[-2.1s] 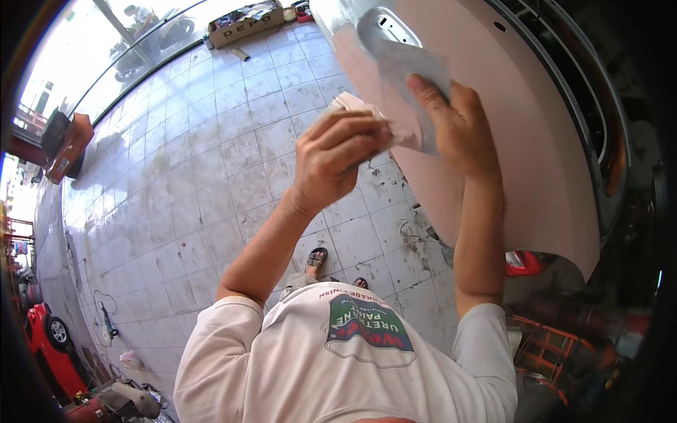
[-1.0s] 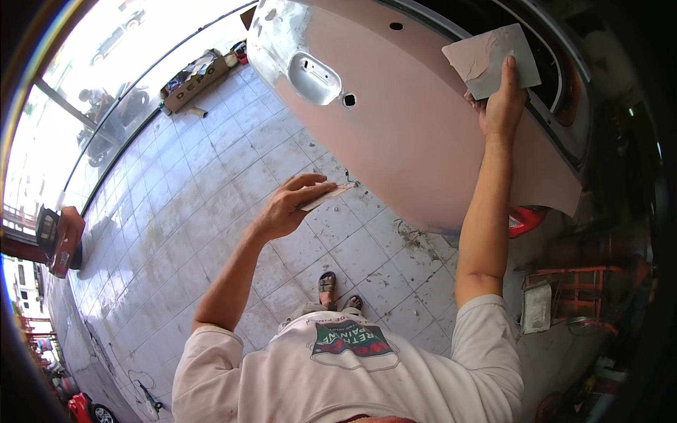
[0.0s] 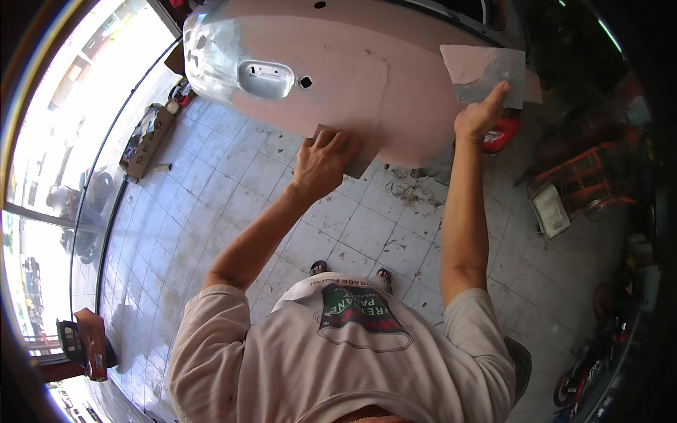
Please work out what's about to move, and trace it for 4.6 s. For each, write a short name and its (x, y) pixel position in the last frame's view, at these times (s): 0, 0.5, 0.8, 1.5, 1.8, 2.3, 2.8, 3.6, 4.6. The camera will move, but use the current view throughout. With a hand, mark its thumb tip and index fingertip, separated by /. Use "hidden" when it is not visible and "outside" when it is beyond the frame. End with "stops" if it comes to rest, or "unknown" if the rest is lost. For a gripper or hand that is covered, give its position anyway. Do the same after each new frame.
metal putty spreader: (347, 151) (374, 76) (348, 164) (380, 93) (354, 171) (388, 30) (363, 161) (332, 159) (344, 159)
metal putty spreader: (484, 75) (482, 70) (492, 41) (503, 48) (499, 53) stops
left hand: (338, 156)/(363, 138) (353, 68)/(379, 67) (341, 169)/(360, 160) (368, 98)/(395, 79) (348, 182)/(370, 160) (382, 25)/(388, 20) (354, 162)/(373, 153) (328, 170)/(344, 151) (335, 165)/(355, 150)
right hand: (506, 82)/(498, 70) (503, 77)/(482, 62) (515, 48)/(491, 38) (517, 57)/(506, 44) (515, 64)/(506, 44) (517, 65)/(506, 47) (518, 63)/(514, 49) (522, 68)/(508, 56) (515, 61)/(506, 50)

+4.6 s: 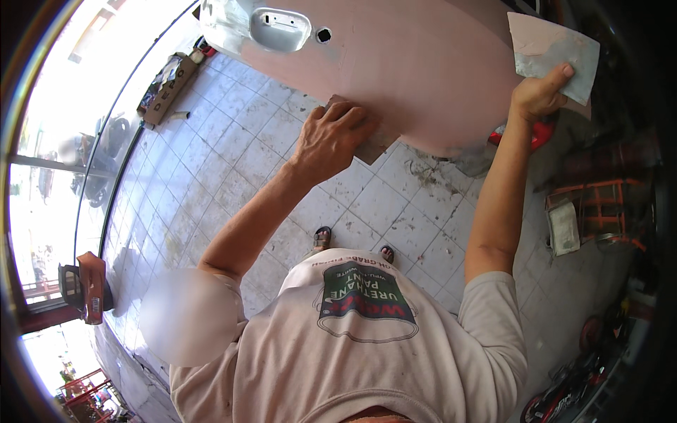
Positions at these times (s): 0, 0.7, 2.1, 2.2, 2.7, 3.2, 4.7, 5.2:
metal putty spreader: (362, 129) (347, 31) (326, 22) outside (323, 102) outside (344, 12) outside
metal putty spreader: (553, 56) (561, 62) (562, 68) (557, 64) (565, 72) (566, 73) (575, 83) (572, 78)
left hand: (352, 134)/(376, 121) (333, 31)/(363, 15) (314, 25)/(332, 14) outside (317, 108)/(335, 95) outside (317, 13)/(344, 3) outside
right hand: (569, 66)/(560, 53) (574, 73)/(575, 66) (572, 73)/(576, 74) (568, 70)/(575, 70) (578, 80)/(586, 81) (579, 81)/(582, 79) (587, 97)/(592, 95) (584, 90)/(590, 85)

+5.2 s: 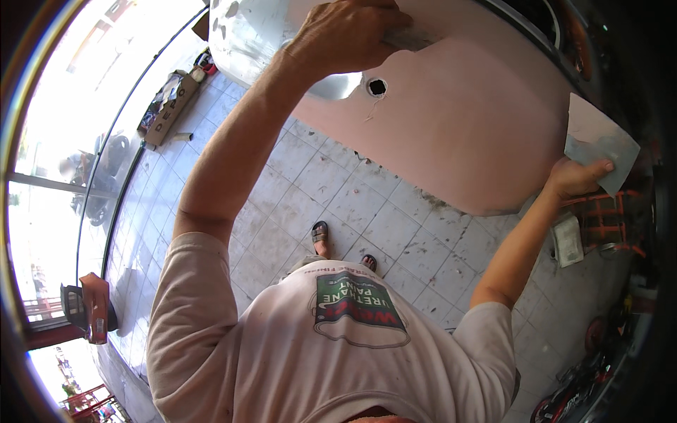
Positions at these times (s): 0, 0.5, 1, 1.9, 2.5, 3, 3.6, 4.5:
metal putty spreader: (400, 38) (354, 80) (403, 101) (334, 80) (371, 55) (351, 7) (351, 30) (295, 7)
metal putty spreader: (601, 143) (602, 151) (602, 148) (606, 157) (604, 155) (602, 149) stops
left hand: (384, 29)/(406, 18) (338, 81)/(365, 63) (383, 102)/(414, 91) (320, 90)/(347, 67) (350, 55)/(379, 41) (333, 9)/outside (336, 42)/(358, 15) (290, 19)/outside
right hand: (613, 164)/(613, 145) (616, 174)/(612, 155) (613, 169)/(616, 154) (618, 176)/(619, 167) (614, 171)/(624, 170) (615, 167)/(615, 157) (614, 170)/(616, 165) (612, 172)/(606, 153)

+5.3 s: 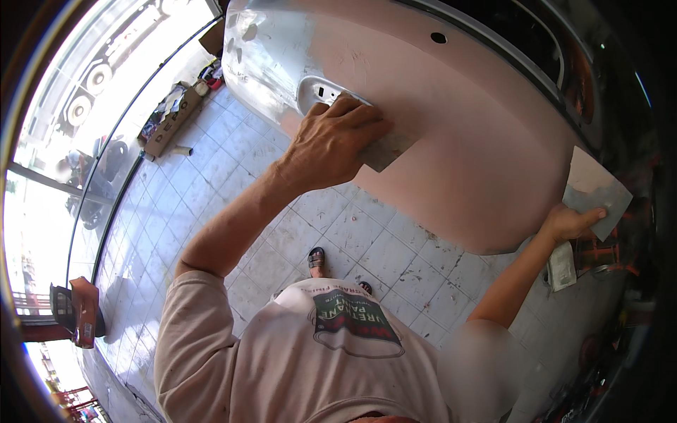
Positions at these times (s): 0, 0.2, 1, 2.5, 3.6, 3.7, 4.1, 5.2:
metal putty spreader: (377, 133) (333, 53) (291, 44) (295, 53) (326, 46) (332, 54) (289, 49) (316, 64)
left hand: (359, 143)/(388, 120) (316, 64)/(340, 39) (293, 49)/(299, 27) (285, 60)/(303, 41) (305, 52)/(320, 31) (311, 63)/(330, 41) (282, 55)/(293, 35) (303, 67)/(322, 51)
right hand: (606, 209)/(610, 200) (602, 203)/(600, 189) (604, 203)/(602, 193) (605, 204)/(606, 197) (604, 204)/(610, 196) (605, 206)/(612, 199) (604, 203)/(607, 196) (605, 202)/(605, 196)

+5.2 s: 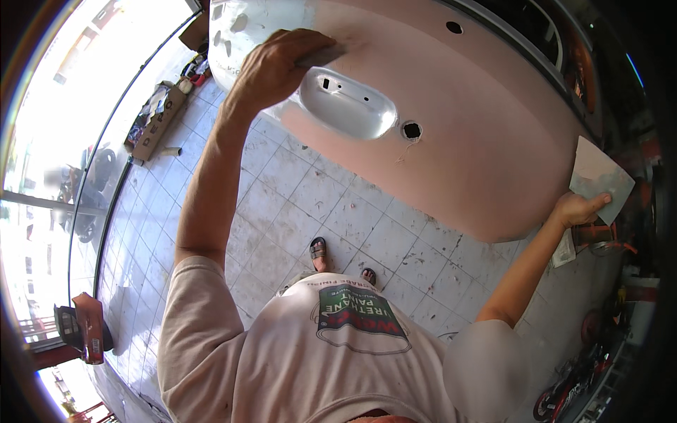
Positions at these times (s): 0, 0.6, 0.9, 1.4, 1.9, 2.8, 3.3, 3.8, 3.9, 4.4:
metal putty spreader: (322, 53) (365, 230) (404, 247) (535, 203) (570, 113) (551, 175) (317, 219) (379, 172) (381, 163) (371, 182)
metal putty spreader: (601, 179) (598, 175) (598, 172) (579, 155) (584, 161) (588, 160) (603, 178) (587, 180) (588, 180) (592, 177)
left hand: (306, 56)/(328, 39) (363, 243)/(385, 226) (390, 270)/(405, 235) (492, 275)/(539, 172) (540, 154)/(578, 134) (534, 219)/(546, 197) (320, 239)/(318, 202) (373, 191)/(401, 168) (372, 182)/(402, 159) (358, 198)/(393, 184)
right hand: (608, 193)/(607, 185) (608, 190)/(609, 178) (608, 188)/(609, 171) (588, 171)/(588, 152) (594, 173)/(594, 147) (582, 169)/(601, 166) (614, 200)/(615, 170) (600, 199)/(604, 173) (601, 199)/(604, 172) (604, 196)/(610, 176)

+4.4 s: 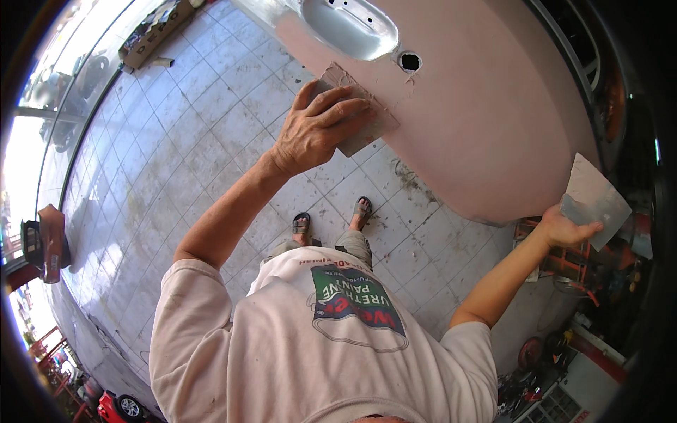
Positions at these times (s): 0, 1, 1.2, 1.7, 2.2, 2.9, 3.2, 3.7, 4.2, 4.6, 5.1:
metal putty spreader: (351, 109) (344, 120) (349, 77) (339, 118) (382, 71) (371, 77) (341, 124) (375, 100) (582, 115) (545, 155) (278, 108)
metal putty spreader: (594, 200) (595, 199) (595, 196) (596, 194) (598, 195) (604, 196) (598, 195) (595, 195) (573, 172) (588, 183) (600, 197)
left hand: (332, 125)/(375, 116) (330, 128)/(366, 121) (329, 81)/(368, 70) (328, 127)/(364, 119) (362, 76)/(402, 67) (357, 98)/(395, 81) (330, 137)/(364, 124) (363, 112)/(400, 98) (561, 99)/(594, 126) (532, 153)/(550, 169) (267, 109)/(292, 88)
right hand: (603, 223)/(612, 209) (605, 223)/(614, 201) (604, 220)/(614, 198) (608, 219)/(615, 202) (605, 219)/(614, 200) (611, 221)/(620, 202) (608, 220)/(615, 202) (603, 222)/(605, 196) (576, 193)/(577, 173) (591, 204)/(592, 184) (607, 223)/(612, 201)

